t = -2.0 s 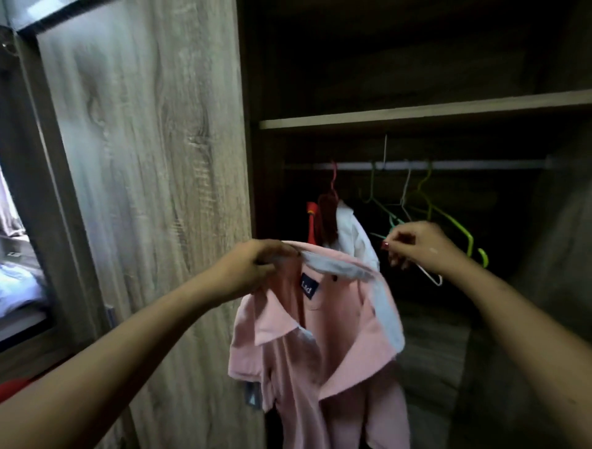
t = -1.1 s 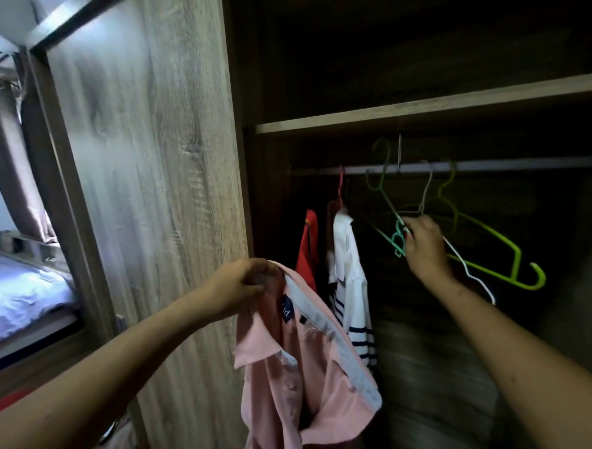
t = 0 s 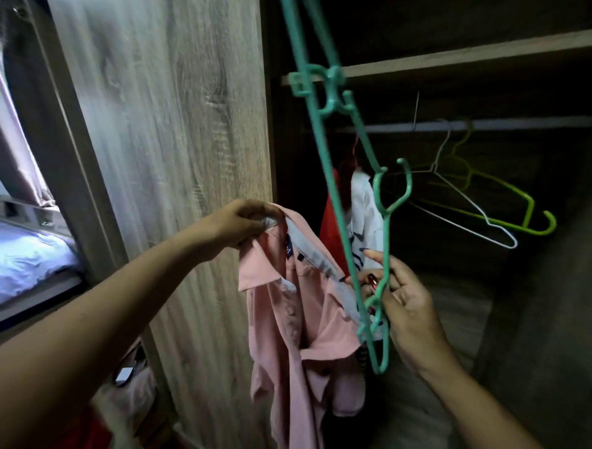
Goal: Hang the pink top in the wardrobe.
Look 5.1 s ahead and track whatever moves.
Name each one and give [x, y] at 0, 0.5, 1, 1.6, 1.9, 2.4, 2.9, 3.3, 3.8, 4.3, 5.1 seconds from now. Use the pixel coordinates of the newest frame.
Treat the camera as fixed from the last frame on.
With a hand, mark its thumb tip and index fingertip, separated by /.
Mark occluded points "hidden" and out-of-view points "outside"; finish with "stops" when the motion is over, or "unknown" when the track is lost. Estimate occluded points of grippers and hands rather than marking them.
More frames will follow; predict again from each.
pink polo shirt: [301, 324] [267, 341] [273, 360] [278, 365] [247, 374] [263, 379] [287, 380] [283, 369] [239, 363] [236, 354] [320, 345]
mint green plastic hanger: [356, 199] [263, 217] [282, 278] [299, 276] [284, 313] [290, 315] [272, 293] [268, 268] [250, 274] [225, 250] [290, 232]
left hand: [258, 228]/[281, 220] [239, 219]/[261, 206] unknown
right hand: [374, 282]/[368, 252] [315, 278]/[307, 274] [339, 288]/[337, 283] [343, 319]/[335, 318] [318, 338]/[320, 346] [314, 323]/[317, 327] [310, 286]/[320, 287] [316, 270]/[320, 249] [326, 257]/[332, 256] [313, 251]/[313, 241] [373, 256]/[377, 240]

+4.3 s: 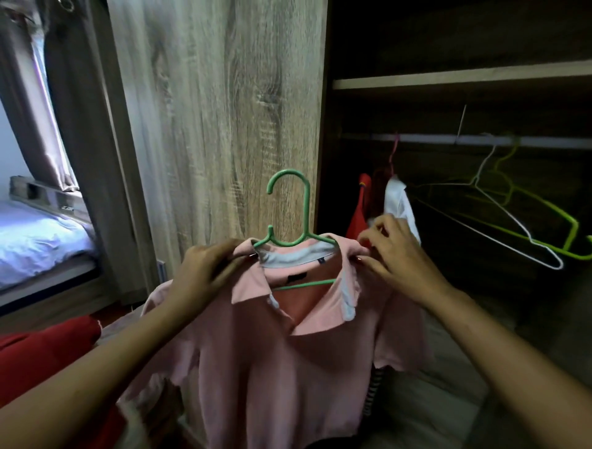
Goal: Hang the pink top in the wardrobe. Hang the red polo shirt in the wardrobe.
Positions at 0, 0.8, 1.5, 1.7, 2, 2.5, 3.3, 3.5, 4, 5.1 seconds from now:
pink polo shirt: [287, 352] [376, 350] outside outside [545, 305] [463, 256] [468, 272] stops
mint green plastic hanger: [296, 248] [368, 236] [581, 252] [575, 231] [515, 188] [439, 143] hidden hidden hidden hidden
red polo shirt with white trim: [42, 361] [42, 361] [42, 361] [42, 361] [42, 361] [42, 361] [42, 361] [42, 361] [8, 373] outside
white shirt with dark stripes: [398, 204] [398, 204] [398, 204] [433, 270] [391, 241] [404, 248] stops
left hand: [250, 255]/[254, 245] [277, 237]/[279, 242] [431, 244]/[434, 236] [408, 250]/[411, 240] [351, 256]/[350, 248] [389, 239]/[385, 212] [221, 260]/[216, 241] [87, 294]/[87, 282] outside [55, 175]/[59, 178]
right hand: [357, 255]/[358, 246] [430, 266]/[430, 250] outside outside [557, 218]/[569, 223] [453, 171]/[458, 171] [274, 195]/[271, 192] [162, 237]/[160, 235] [53, 332]/[58, 329] [65, 250]/[67, 238]

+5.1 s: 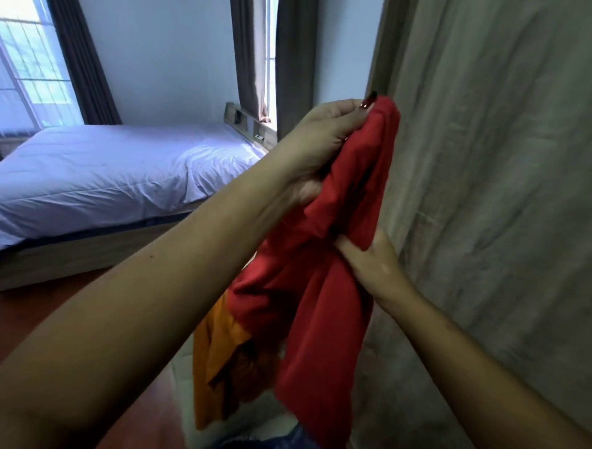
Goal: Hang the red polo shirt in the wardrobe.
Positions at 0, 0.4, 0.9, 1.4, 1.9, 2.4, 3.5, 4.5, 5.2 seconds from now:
left hand: [374, 111]/[386, 118] [441, 418]/[464, 422] unknown
right hand: [338, 228]/[343, 211] outside unknown

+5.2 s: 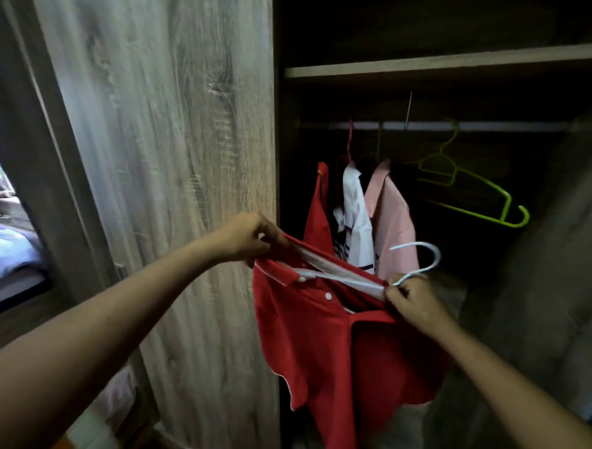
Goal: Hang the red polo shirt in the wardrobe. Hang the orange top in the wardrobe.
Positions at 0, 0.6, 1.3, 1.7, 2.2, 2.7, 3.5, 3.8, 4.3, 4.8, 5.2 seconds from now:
pink polo shirt: [392, 227] [392, 227] [392, 227] [392, 227] [388, 233] [404, 232] hidden hidden hidden hidden hidden
red polo shirt with white trim: [338, 343] [379, 367] [540, 402] [519, 325] [441, 259] [431, 266] hidden hidden hidden hidden hidden
white wire hanger: [375, 280] [366, 266] [522, 251] [512, 207] [438, 160] [432, 160] hidden hidden hidden hidden hidden
orange top: outside outside outside outside outside outside outside outside outside outside [146, 333]
white shirt with dark stripes: [355, 227] [355, 227] [355, 227] [356, 263] [350, 199] [358, 194] stops
left hand: [263, 245]/[289, 242] [302, 265]/[320, 246] [397, 228]/[416, 217] [365, 244]/[362, 244] [381, 225]/[389, 214] [384, 228]/[393, 203] [2, 344]/[5, 327] outside outside outside/[9, 369] [111, 299]/[126, 296]
right hand: [385, 288]/[399, 304] [369, 248]/[373, 264] [515, 210]/[525, 237] [512, 182]/[509, 198] [437, 153]/[437, 148] [431, 167]/[431, 163] [70, 280]/[67, 281] outside outside [41, 317]/[45, 320] [201, 314]/[204, 322]

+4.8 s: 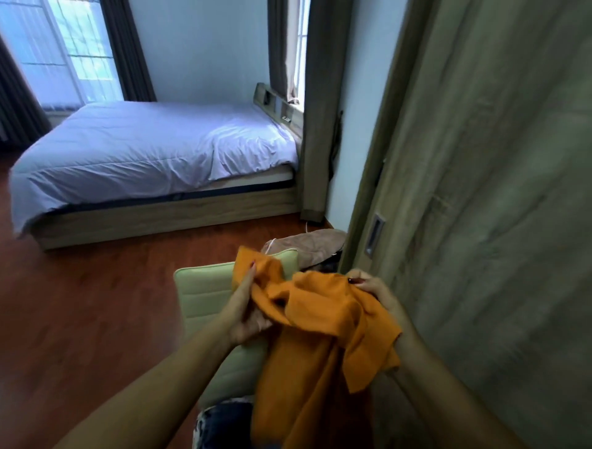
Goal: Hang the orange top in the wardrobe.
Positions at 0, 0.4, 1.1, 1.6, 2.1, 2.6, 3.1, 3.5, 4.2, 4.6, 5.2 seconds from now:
orange top: [314, 338] outside hidden hidden hidden hidden hidden hidden hidden hidden hidden
left hand: [265, 271]/[285, 287] [451, 334]/[460, 330] unknown
right hand: [355, 296]/[350, 294] outside unknown

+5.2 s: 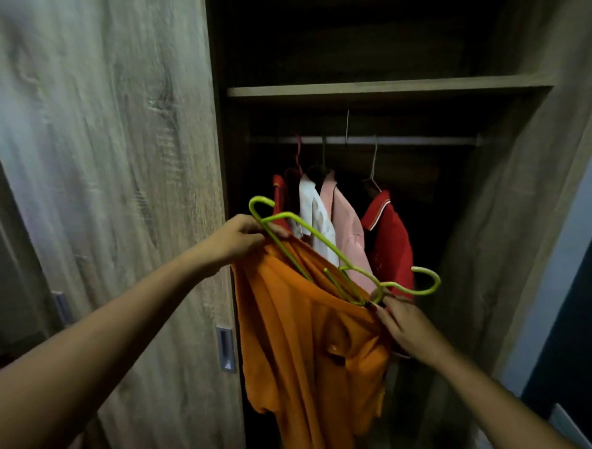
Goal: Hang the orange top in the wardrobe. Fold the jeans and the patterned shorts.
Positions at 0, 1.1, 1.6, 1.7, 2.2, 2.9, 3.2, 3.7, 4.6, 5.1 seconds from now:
red polo shirt with white trim: [390, 245] [390, 245] [390, 245] [390, 245] [397, 213] [378, 185] [376, 192] [380, 232] [380, 232] hidden
orange top: [314, 343] [383, 352] [497, 355] [530, 349] [513, 318] [416, 241] [410, 248] [413, 271] [405, 271] hidden
lime green plastic hanger: [342, 268] [372, 253] [502, 245] [522, 240] [487, 221] [412, 145] [412, 161] [412, 163] [412, 163] hidden
left hand: [260, 237]/[285, 236] [306, 249]/[312, 253] [423, 237]/[429, 220] [436, 235]/[439, 217] [391, 251]/[397, 237] [389, 237]/[397, 225] [384, 242]/[393, 226] [382, 244]/[389, 224] [317, 308]/[317, 286] outside
right hand: [372, 307]/[367, 306] [402, 261]/[398, 264] [537, 263]/[539, 273] [550, 256]/[556, 273] [494, 224]/[498, 236] [416, 186]/[413, 156] [411, 197]/[405, 176] [415, 216]/[414, 188] [357, 278]/[346, 256] [125, 442]/[106, 432]

